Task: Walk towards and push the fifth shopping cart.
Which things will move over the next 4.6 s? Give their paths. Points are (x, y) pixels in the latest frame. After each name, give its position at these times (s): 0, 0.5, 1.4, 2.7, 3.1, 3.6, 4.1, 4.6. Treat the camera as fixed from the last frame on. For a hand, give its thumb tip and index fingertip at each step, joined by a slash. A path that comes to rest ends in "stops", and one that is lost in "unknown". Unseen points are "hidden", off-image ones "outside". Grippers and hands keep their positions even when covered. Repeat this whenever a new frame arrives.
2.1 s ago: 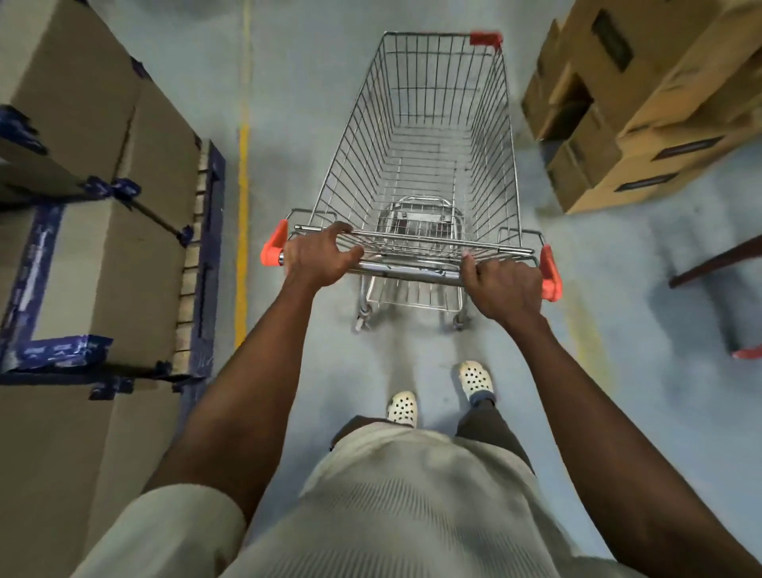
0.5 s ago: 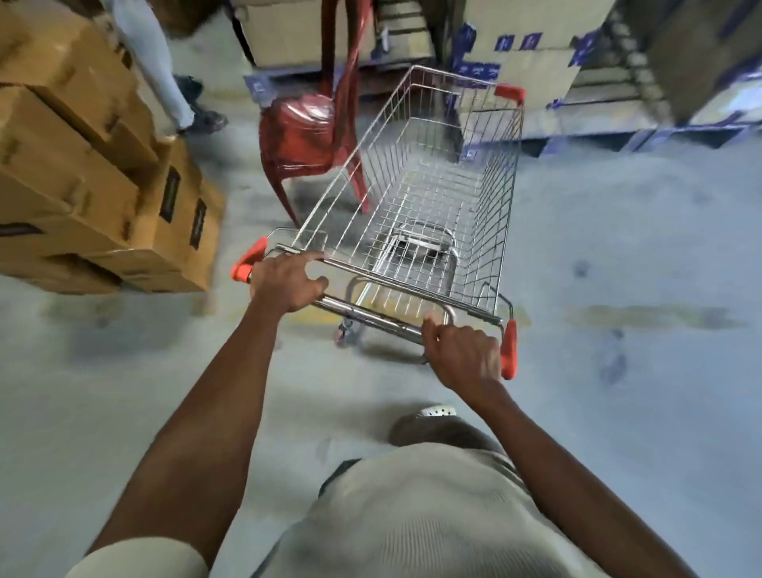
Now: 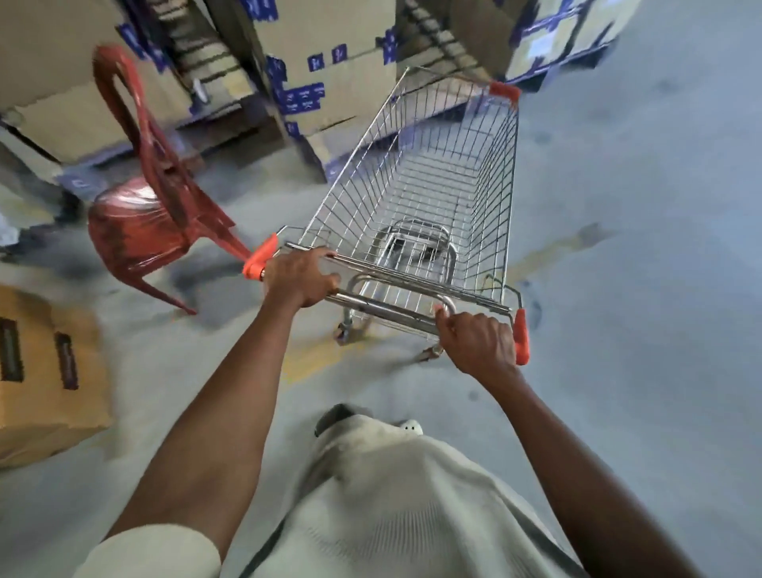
wire shopping cart with one red front corner: (423, 209) (580, 143) outside outside outside outside outside outside
left hand: (336, 275)/(335, 252) (467, 163)/(473, 156) outside/(754, 103) outside outside outside outside outside
right hand: (441, 306)/(459, 333) (544, 225)/(538, 265) outside outside outside outside outside outside

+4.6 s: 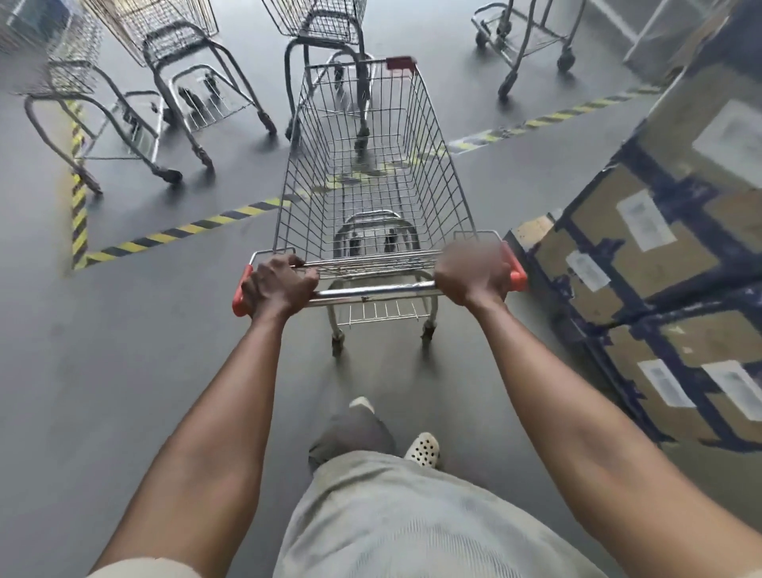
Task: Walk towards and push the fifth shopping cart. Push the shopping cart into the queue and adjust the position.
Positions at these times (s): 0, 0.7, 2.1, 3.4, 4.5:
wire shopping cart with one red front corner: (371, 191) outside outside outside outside
left hand: (313, 268)/(304, 262) (402, 52)/(388, 60) outside outside (339, 21)/(312, 35)
right hand: (447, 262)/(448, 251) (456, 61)/(473, 63) outside outside (331, 17)/(310, 8)

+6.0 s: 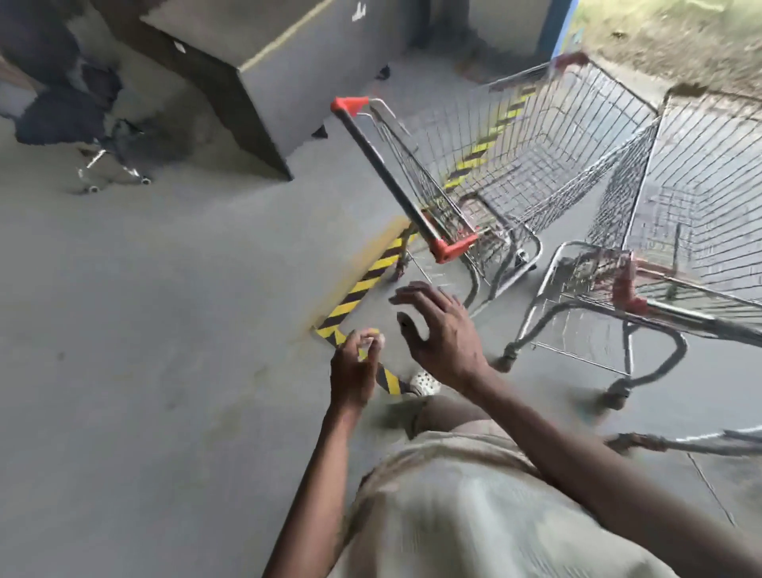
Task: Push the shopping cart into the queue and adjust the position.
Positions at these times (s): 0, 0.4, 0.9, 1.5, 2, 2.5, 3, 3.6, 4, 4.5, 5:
wire shopping cart with one red front corner: (500, 179) (488, 163) (487, 176) (501, 153) (506, 123) (484, 146) (458, 171) (425, 208) (417, 223) (409, 229) (404, 236)
left hand: (381, 338)/(380, 340) (371, 210)/(372, 209) (376, 156)/(378, 166) (370, 144)/(373, 149) (399, 116)/(393, 124) (353, 150)/(352, 154) (308, 190)/(311, 188) (253, 243)/(256, 243) (232, 267)/(239, 264) (216, 283)/(226, 278) (224, 288)/(234, 286)
right hand: (404, 315)/(397, 301) (382, 201)/(400, 190) (387, 197)/(405, 207) (427, 187)/(448, 203) (452, 136)/(481, 163) (413, 189)/(436, 210) (366, 232)/(394, 252) (300, 297)/(335, 310) (288, 323)/(323, 336) (270, 343)/(308, 356) (280, 355)/(307, 350)

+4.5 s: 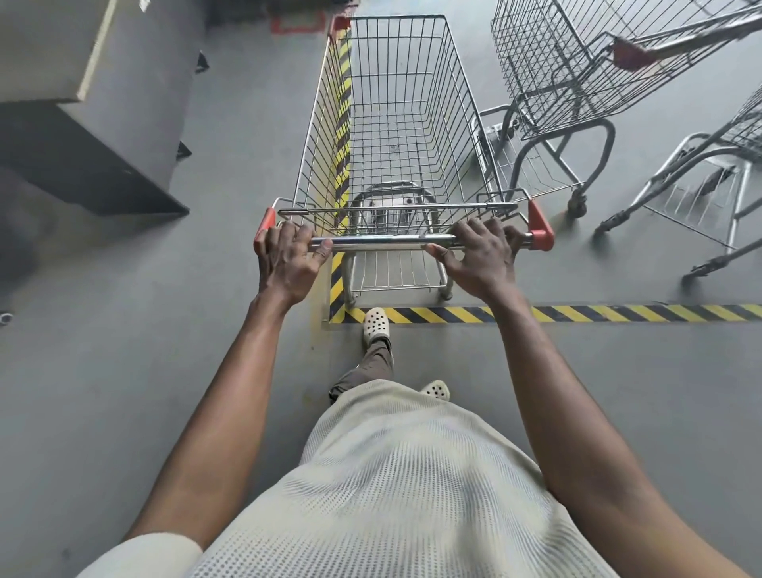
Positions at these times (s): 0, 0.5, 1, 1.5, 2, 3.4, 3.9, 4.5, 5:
wire shopping cart with one red front corner: (393, 143) (394, 151) (364, 156) stops
wire shopping cart with two red front corners: (592, 66) (592, 66) (592, 66) (592, 66) (587, 41) (565, 60) (555, 95) (571, 122) (574, 127)
left hand: (325, 240)/(314, 244) (344, 233)/(338, 237) (523, 160)/(509, 155) (687, 60)/(664, 65) (680, 49)/(669, 50) (611, 78)/(603, 95) (606, 161)/(599, 174) (621, 218)/(611, 217) (633, 210)/(592, 223)
right hand: (431, 244)/(453, 246) (465, 233)/(472, 224) (615, 185)/(616, 182) (693, 96)/(696, 91) (755, 23)/(746, 13) (691, 77)/(700, 93) (699, 155)/(698, 167) (730, 208)/(733, 219) (739, 216)/(756, 230)

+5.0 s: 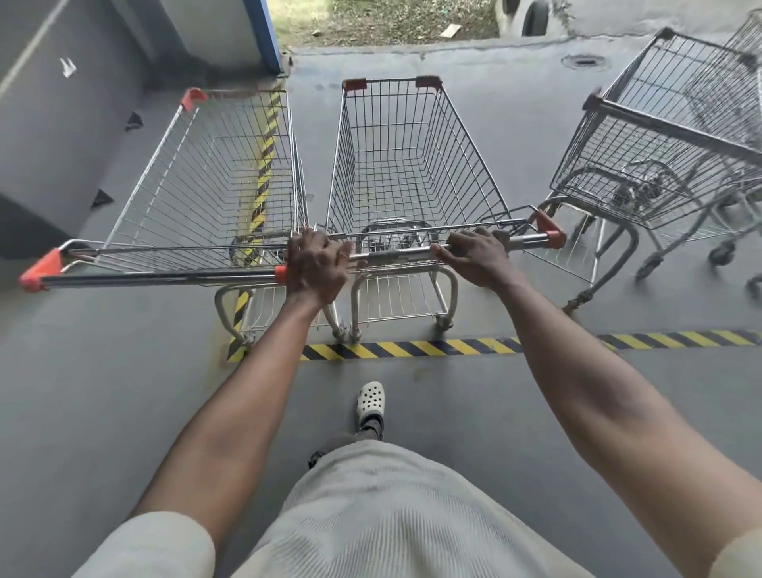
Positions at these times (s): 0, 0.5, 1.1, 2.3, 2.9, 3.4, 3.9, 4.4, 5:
left hand: (345, 245)/(334, 257) (319, 241)/(307, 252) (318, 235)/(304, 246) (306, 235)/(301, 242) (277, 231)/(281, 238) (277, 288)/(294, 258) (283, 284)/(288, 250) (286, 276)/(286, 260) (289, 276)/(288, 263)
right hand: (435, 249)/(458, 260) (432, 250)/(456, 264) (426, 245)/(451, 262) (428, 248)/(449, 267) (427, 250)/(451, 267) (429, 251)/(450, 267) (444, 238)/(452, 247) (509, 239)/(537, 236) (508, 240)/(542, 238)

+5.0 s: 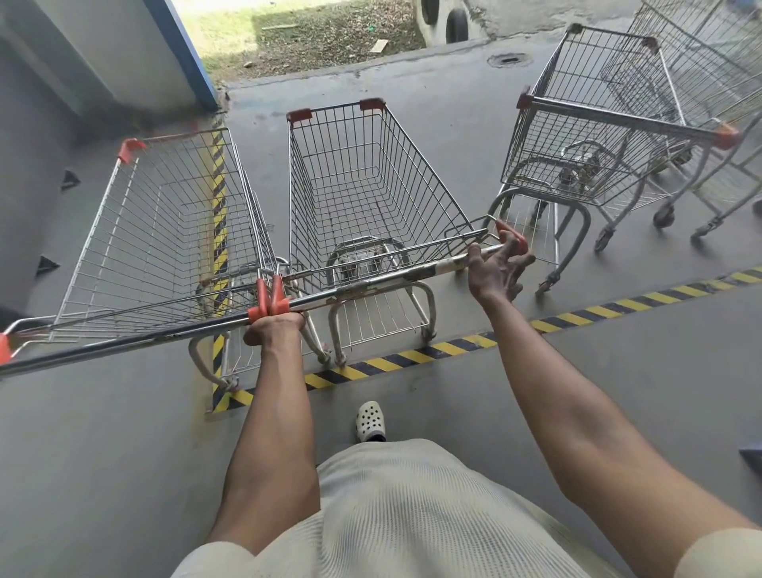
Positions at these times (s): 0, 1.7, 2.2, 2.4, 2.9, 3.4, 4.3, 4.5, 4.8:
wire shopping cart with one red front corner: (164, 248) (168, 245) (205, 254) (219, 258) (252, 266) stops
wire shopping cart with dark red corners: (595, 125) (595, 125) (595, 125) (595, 125) (595, 125) (595, 125) (595, 125) (595, 125) (589, 96)

